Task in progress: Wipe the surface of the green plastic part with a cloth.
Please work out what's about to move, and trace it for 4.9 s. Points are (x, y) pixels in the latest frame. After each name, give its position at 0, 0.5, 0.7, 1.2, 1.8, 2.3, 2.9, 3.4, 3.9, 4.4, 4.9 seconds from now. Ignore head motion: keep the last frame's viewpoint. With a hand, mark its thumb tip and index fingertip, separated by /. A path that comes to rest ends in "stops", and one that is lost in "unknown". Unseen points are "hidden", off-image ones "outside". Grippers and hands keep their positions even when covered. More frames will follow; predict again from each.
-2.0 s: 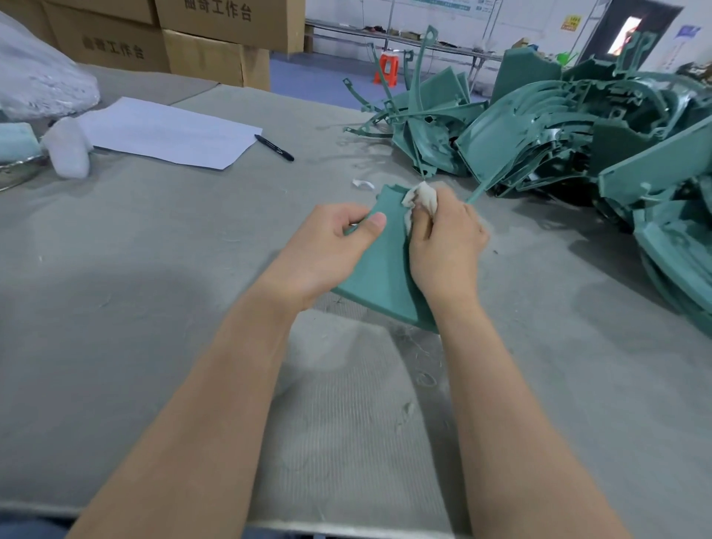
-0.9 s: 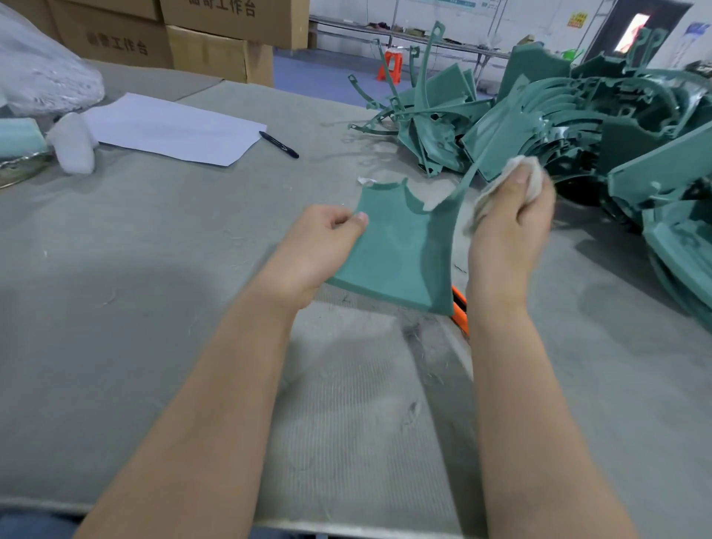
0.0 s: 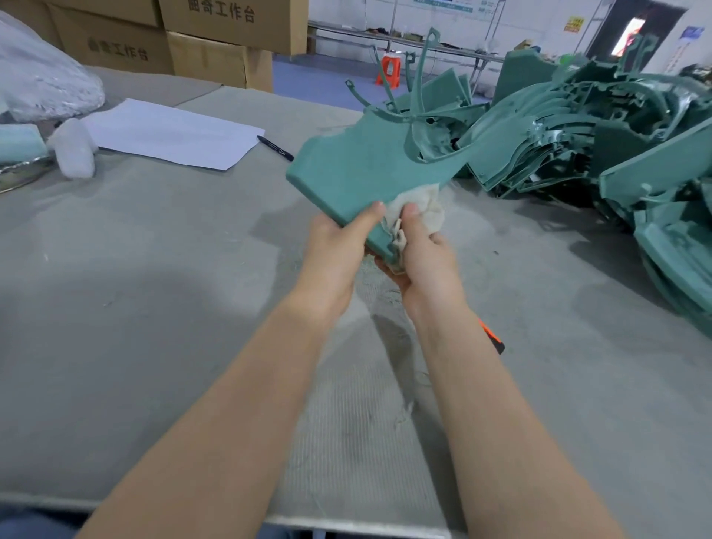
green plastic part with curved arm: (362, 172) (366, 240) (350, 238) (339, 244) (323, 241) (343, 180) (320, 158) (393, 207) (401, 184) (371, 215) (352, 178)
off-white cloth: (416, 211) (549, 215) (516, 203) (530, 215) (501, 247) (403, 195) (335, 209) (404, 243) (485, 193) (457, 204) (291, 207)
left hand: (384, 209)/(387, 195) (349, 238)/(352, 226) (329, 232)/(329, 223) (311, 230)/(310, 220) (293, 219)/(288, 204) (361, 211)/(367, 192) (322, 178)/(346, 175) (350, 243)/(375, 189) (250, 199)/(266, 227) (324, 163)/(364, 181) (275, 151)/(336, 166)
right hand: (403, 204)/(384, 221) (530, 210)/(525, 199) (500, 201)/(493, 197) (525, 202)/(514, 194) (509, 220)/(500, 230) (386, 214)/(405, 195) (336, 219)/(338, 182) (413, 166)/(375, 195) (452, 197)/(453, 179) (428, 210)/(423, 200) (285, 225)/(294, 176)

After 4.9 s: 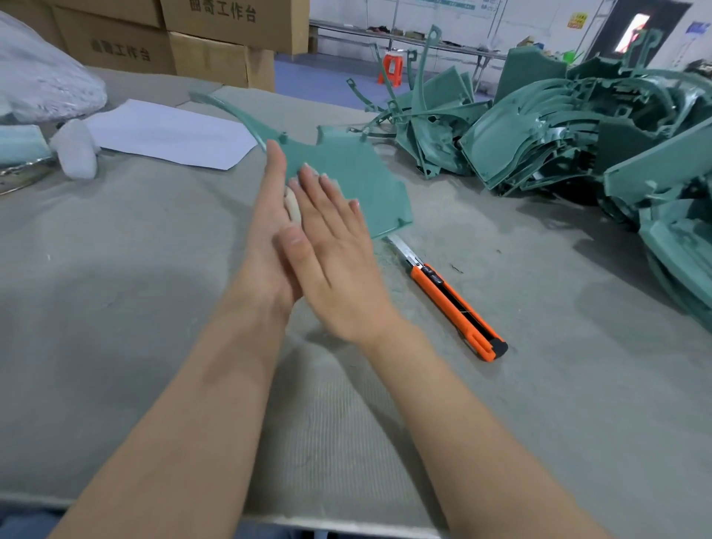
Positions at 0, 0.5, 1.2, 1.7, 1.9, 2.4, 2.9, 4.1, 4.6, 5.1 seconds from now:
green plastic part with curved arm: (354, 178) (354, 171) (391, 189) (384, 268) (391, 191) (373, 274) (340, 198) (311, 184) (273, 175) (248, 167)
off-white cloth: (293, 207) (306, 207) (358, 164) (400, 196) (420, 186) (495, 149) (452, 240) (387, 215) (389, 242) (417, 217)
left hand: (276, 151)/(337, 166) (294, 159)/(344, 173) (308, 145)/(358, 157) (389, 207)/(382, 237) (324, 156)/(358, 182) (349, 190)/(375, 218) (255, 139)/(323, 166) (299, 178)/(306, 166) (258, 177)/(254, 171) (238, 166)/(238, 164)
right hand: (286, 225)/(296, 176) (314, 223)/(308, 179) (328, 211)/(317, 166) (410, 202)/(397, 207) (344, 206)/(330, 180) (535, 113)/(521, 109) (445, 149)/(458, 216) (390, 190)/(380, 176) (392, 230)/(388, 249) (442, 193)/(415, 219)

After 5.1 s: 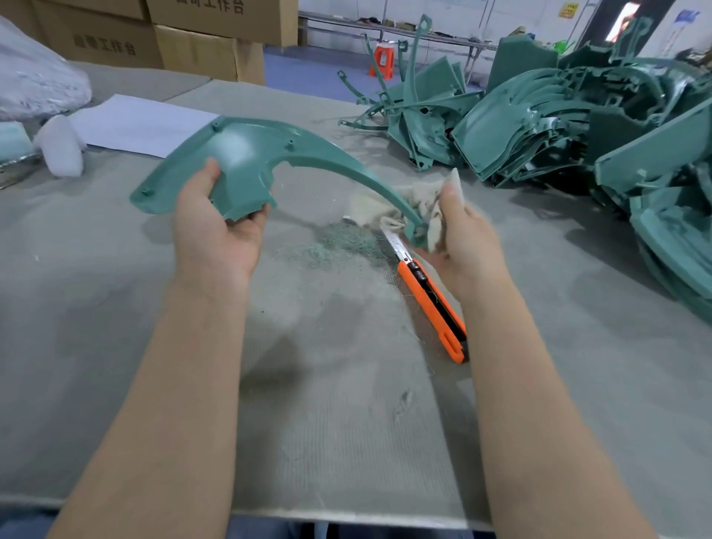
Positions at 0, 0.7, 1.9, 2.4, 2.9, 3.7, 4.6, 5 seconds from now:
green plastic part with curved arm: (239, 161) (250, 156) (266, 164) (262, 150) (362, 214) (395, 162) (390, 216) (368, 215)
off-white cloth: (412, 209) (406, 223) (429, 231) (409, 260) (415, 177) (463, 199) (460, 229) (433, 194)
left hand: (229, 161)/(229, 158) (233, 157)/(234, 152) (254, 166)/(261, 164) (251, 155)/(251, 149) (344, 206)/(359, 199) (444, 206)/(437, 194) (364, 216)/(371, 199) (327, 171)/(337, 166)
right hand: (436, 185)/(409, 211) (437, 197)/(412, 201) (470, 180)/(435, 198) (434, 178)/(427, 222) (387, 192)/(386, 193) (443, 190)/(412, 210) (469, 177)/(454, 202) (422, 184)/(419, 208)

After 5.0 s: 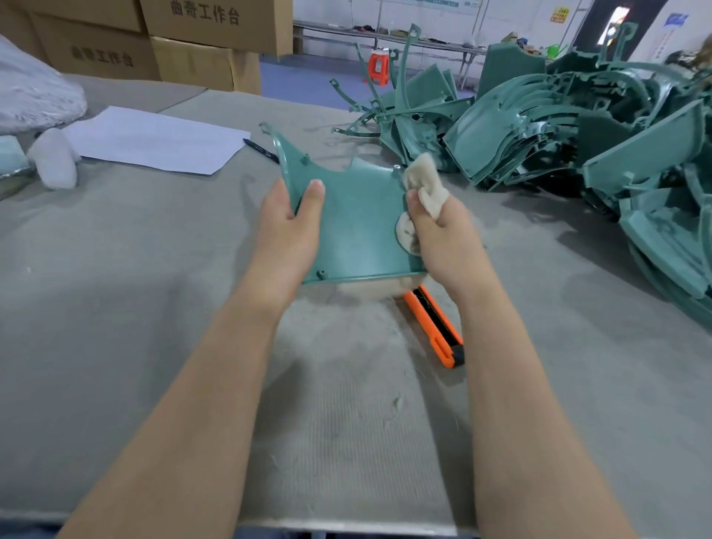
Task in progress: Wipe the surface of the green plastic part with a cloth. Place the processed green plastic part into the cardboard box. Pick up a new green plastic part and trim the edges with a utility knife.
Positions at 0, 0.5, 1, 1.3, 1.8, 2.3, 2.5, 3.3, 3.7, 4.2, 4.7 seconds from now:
green plastic part with curved arm: (356, 222) (235, 166) hidden hidden hidden hidden hidden hidden hidden hidden hidden
off-white cloth: (421, 200) (366, 233) hidden hidden hidden (399, 233) (484, 236) (595, 267) (492, 220) (158, 280) (153, 272)
green plastic part with curved arm: (661, 236) (661, 236) (661, 236) (661, 236) (661, 236) (661, 236) (661, 236) (678, 238) (591, 136) (346, 187) (352, 159)
left hand: (316, 179)/(326, 174) (179, 128)/(194, 122) unknown
right hand: (410, 190)/(407, 214) (396, 166)/(389, 188) unknown

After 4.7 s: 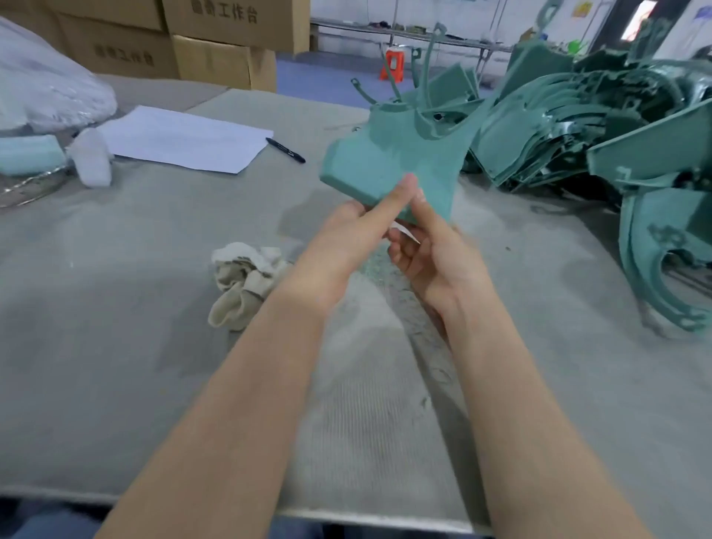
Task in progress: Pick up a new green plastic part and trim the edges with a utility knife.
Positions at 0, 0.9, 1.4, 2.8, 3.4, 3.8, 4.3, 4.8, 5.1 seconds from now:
green plastic part with curved arm: (395, 161) (295, 181) (317, 189) (355, 216) (358, 195) (336, 184) (357, 180) (334, 179) (323, 190)
orange utility knife: hidden (459, 267) (460, 227) (486, 212) (425, 212) (337, 254) (429, 216) (333, 256) (424, 225)
left hand: (412, 179)/(413, 209) (295, 186)/(305, 186) (314, 197)/(313, 187) (300, 220)/(310, 215) (309, 213)/(319, 202) (311, 208)/(324, 190) (320, 202)/(343, 188) (311, 203)/(329, 191) (319, 202)/(319, 194)
right hand: (406, 192)/(394, 200) (433, 260)/(446, 255) (461, 200)/(449, 211) (488, 175)/(482, 241) (406, 196)/(429, 249) (312, 242)/(363, 278) (420, 189)/(423, 238) (305, 245)/(343, 279) (421, 180)/(403, 222)

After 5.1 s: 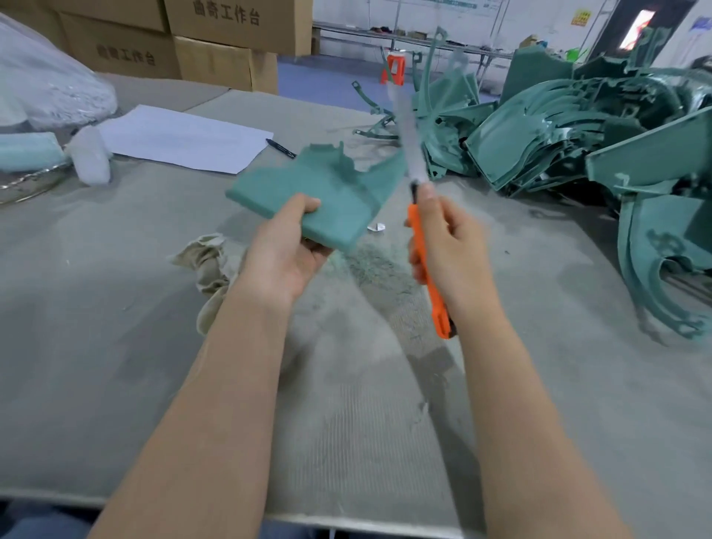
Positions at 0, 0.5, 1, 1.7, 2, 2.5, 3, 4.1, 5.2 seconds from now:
green plastic part with curved arm: (323, 191) (361, 204) (355, 212) (363, 206) (359, 210) (357, 214) (366, 203) (358, 215) (360, 217)
orange utility knife: (424, 228) (443, 223) (415, 249) (389, 263) (423, 235) (418, 229) (376, 239) (418, 221) (413, 250)
left hand: (318, 203)/(319, 196) (359, 218)/(363, 212) (354, 227)/(354, 217) (345, 236)/(349, 247) (356, 227)/(356, 223) (356, 230)/(356, 225) (346, 241)/(350, 250) (357, 230)/(357, 223) (359, 231)/(358, 225)
right hand: (421, 183)/(403, 224) (424, 200)/(417, 198) (404, 214)/(392, 229) (364, 225)/(341, 248) (405, 204)/(392, 215) (394, 212)/(384, 223) (349, 230)/(342, 240) (396, 204)/(384, 213) (399, 217)/(384, 234)

